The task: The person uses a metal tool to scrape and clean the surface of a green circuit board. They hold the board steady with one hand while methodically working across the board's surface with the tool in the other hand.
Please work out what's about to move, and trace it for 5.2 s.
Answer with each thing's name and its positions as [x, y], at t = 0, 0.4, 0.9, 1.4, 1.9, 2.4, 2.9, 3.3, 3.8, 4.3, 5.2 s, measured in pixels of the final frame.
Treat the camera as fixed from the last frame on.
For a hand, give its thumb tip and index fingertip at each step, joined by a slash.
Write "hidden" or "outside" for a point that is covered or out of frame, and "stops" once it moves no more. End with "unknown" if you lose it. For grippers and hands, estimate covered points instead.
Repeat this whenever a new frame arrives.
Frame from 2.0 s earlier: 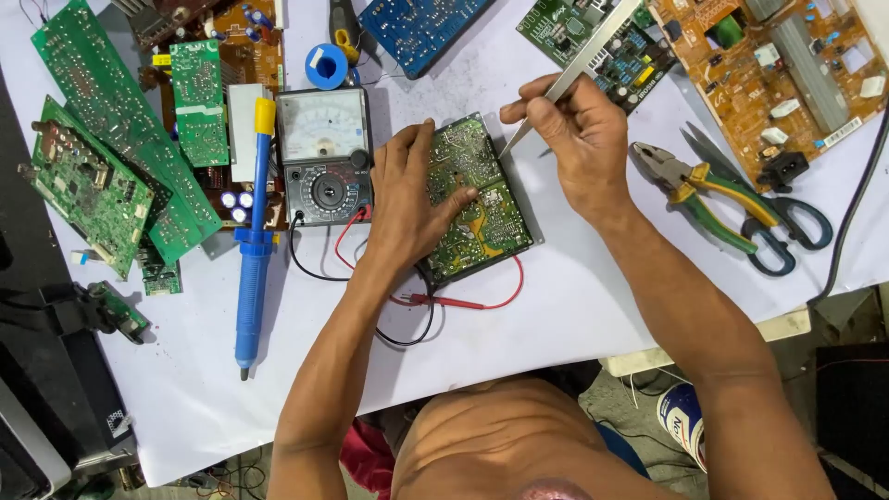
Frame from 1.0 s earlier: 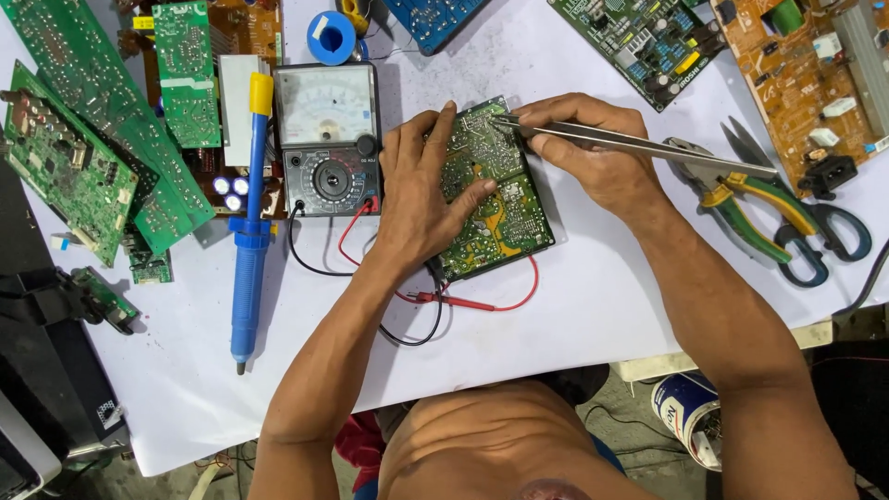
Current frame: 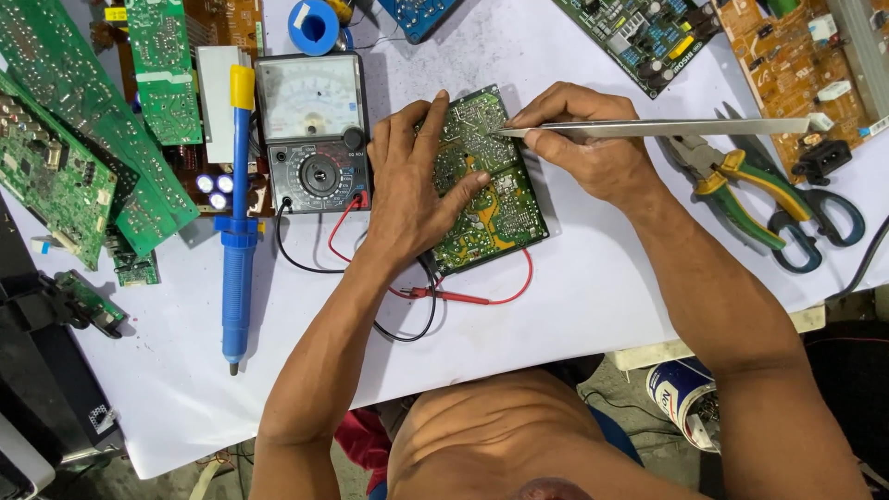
long metal tweezers: [653, 128] [665, 118] [674, 109] [668, 114] [670, 124] [652, 131] [662, 120] [658, 126] [659, 126] [665, 128] [649, 136]
green circuit board with yellow traces: [479, 182] [480, 181] [481, 182] [481, 183] [479, 182] [478, 179] [476, 182] [474, 177] [473, 164] [475, 164] [479, 156]
left hand: [489, 173]/[444, 94] [488, 173]/[443, 94] [489, 173]/[445, 94] [489, 173]/[445, 94] [488, 172]/[444, 95] [488, 170]/[443, 92] [487, 172]/[445, 95] [480, 162]/[445, 95] [478, 144]/[448, 85] [446, 122]/[452, 82] [434, 116]/[432, 76]
right hand: [527, 134]/[518, 125] [534, 123]/[527, 120] [538, 121]/[534, 118] [531, 131]/[530, 119] [531, 126]/[533, 124] [524, 127]/[525, 115] [521, 138]/[524, 130] [524, 139]/[528, 129] [524, 118]/[527, 113] [532, 121]/[535, 116] [523, 123]/[523, 111]

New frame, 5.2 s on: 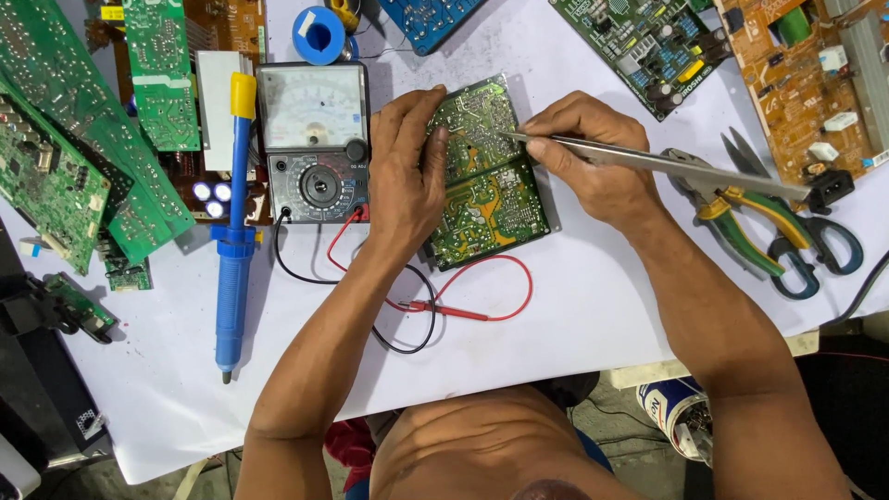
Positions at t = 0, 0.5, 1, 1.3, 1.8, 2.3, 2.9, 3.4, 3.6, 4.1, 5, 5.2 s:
long metal tweezers: [658, 164] [646, 171] [640, 173] [642, 164] [632, 183] [627, 179] [621, 193] [640, 166] [631, 174] [639, 165] [626, 190] [620, 191]
right hand: [530, 143]/[531, 131] [521, 163]/[523, 148] [519, 160]/[518, 141] [517, 152]/[515, 136] [505, 182]/[505, 162] [511, 169]/[509, 147] [503, 180]/[500, 160] [522, 153]/[518, 136] [517, 153]/[514, 135] [518, 161]/[514, 146] [510, 168]/[507, 151] [508, 172]/[507, 152]

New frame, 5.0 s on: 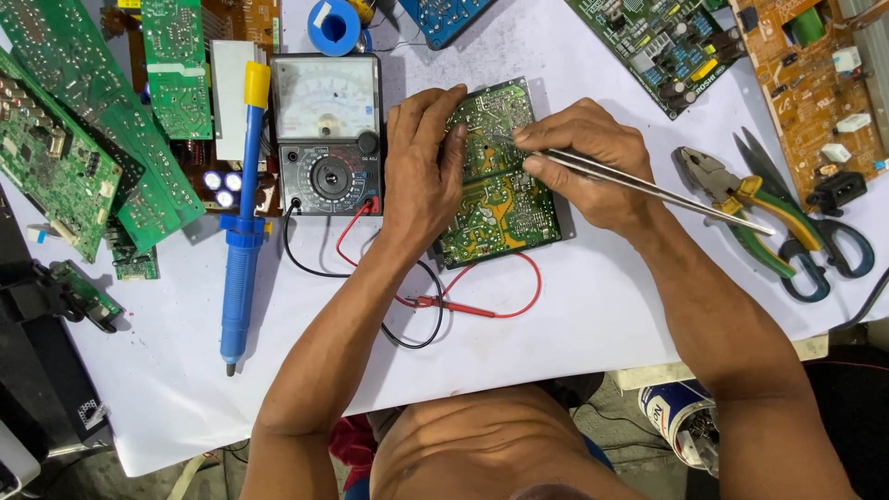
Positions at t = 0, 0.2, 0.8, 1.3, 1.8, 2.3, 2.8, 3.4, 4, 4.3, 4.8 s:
long metal tweezers: [639, 186] [634, 187] [643, 173] [639, 177] [641, 178] [639, 179] [673, 151] [661, 153] [678, 148] [680, 149] [685, 140]
left hand: [459, 125]/[461, 89] [459, 126]/[461, 89] [459, 125]/[461, 89] [459, 126]/[461, 89] [457, 126]/[461, 89] [458, 126]/[460, 89] [452, 127]/[454, 88] [533, 240]/[466, 114] [529, 243]/[470, 113] [531, 243]/[470, 112] [510, 198]/[434, 97]
right hand: [523, 164]/[521, 146] [521, 167]/[520, 147] [527, 160]/[523, 143] [525, 161]/[524, 144] [528, 159]/[526, 141] [526, 161]/[523, 144] [545, 159]/[542, 152] [542, 145]/[537, 123] [546, 155]/[541, 149] [549, 139]/[545, 131] [557, 135]/[556, 133]

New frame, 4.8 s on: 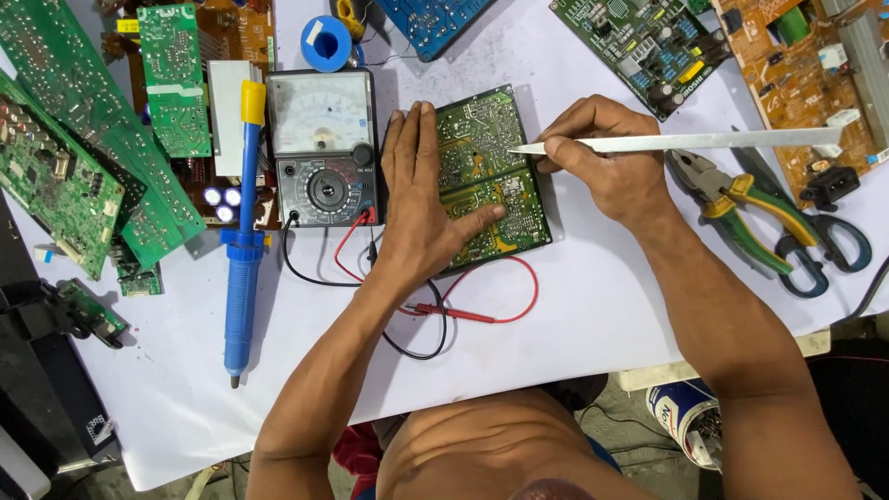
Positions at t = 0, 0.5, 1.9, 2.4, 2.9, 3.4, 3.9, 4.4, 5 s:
long metal tweezers: [674, 142] [673, 144] [664, 158] [665, 160] [658, 156] [648, 166] [668, 149] [658, 171] [663, 164]
right hand: [548, 140]/[546, 139] [543, 150]/[544, 146] [548, 130]/[547, 117] [549, 137]/[547, 127] [545, 132]/[540, 116] [539, 140]/[538, 122] [549, 132]/[547, 127] [546, 140]/[549, 131] [545, 141]/[540, 133]

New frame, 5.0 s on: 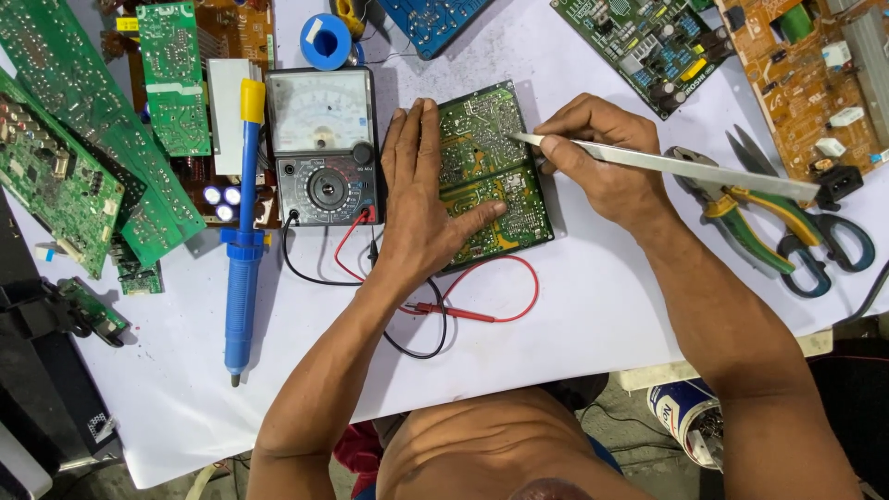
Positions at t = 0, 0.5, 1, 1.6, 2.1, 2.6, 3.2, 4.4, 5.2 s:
right hand: [545, 140]/[540, 132] [550, 132]/[549, 122] [553, 154]/[550, 151] [543, 144]/[542, 135] [536, 152]/[536, 143] [549, 138]/[546, 134] [549, 142]/[549, 138] [545, 146]/[547, 137] [544, 139]/[545, 120]

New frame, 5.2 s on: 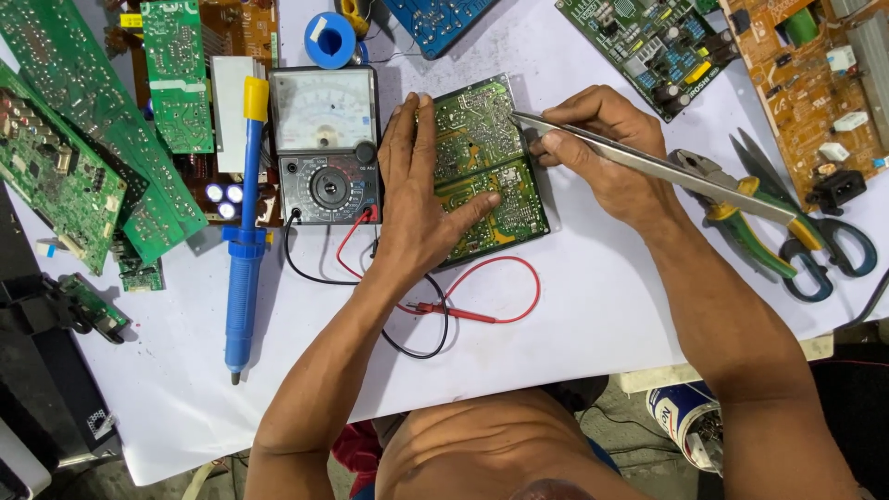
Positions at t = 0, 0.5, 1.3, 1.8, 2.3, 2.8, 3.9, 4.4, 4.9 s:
long metal tweezers: [656, 165] [658, 165] [677, 122] [666, 129] [658, 139] [663, 134] [661, 139] [669, 139] [660, 148]
right hand: [548, 140]/[549, 121] [548, 137]/[544, 119] [545, 122]/[544, 117] [539, 120]/[540, 112] [541, 119]/[539, 110] [541, 115]/[539, 107] [540, 120]/[541, 114] [546, 123]/[549, 117] [545, 114]/[546, 114]

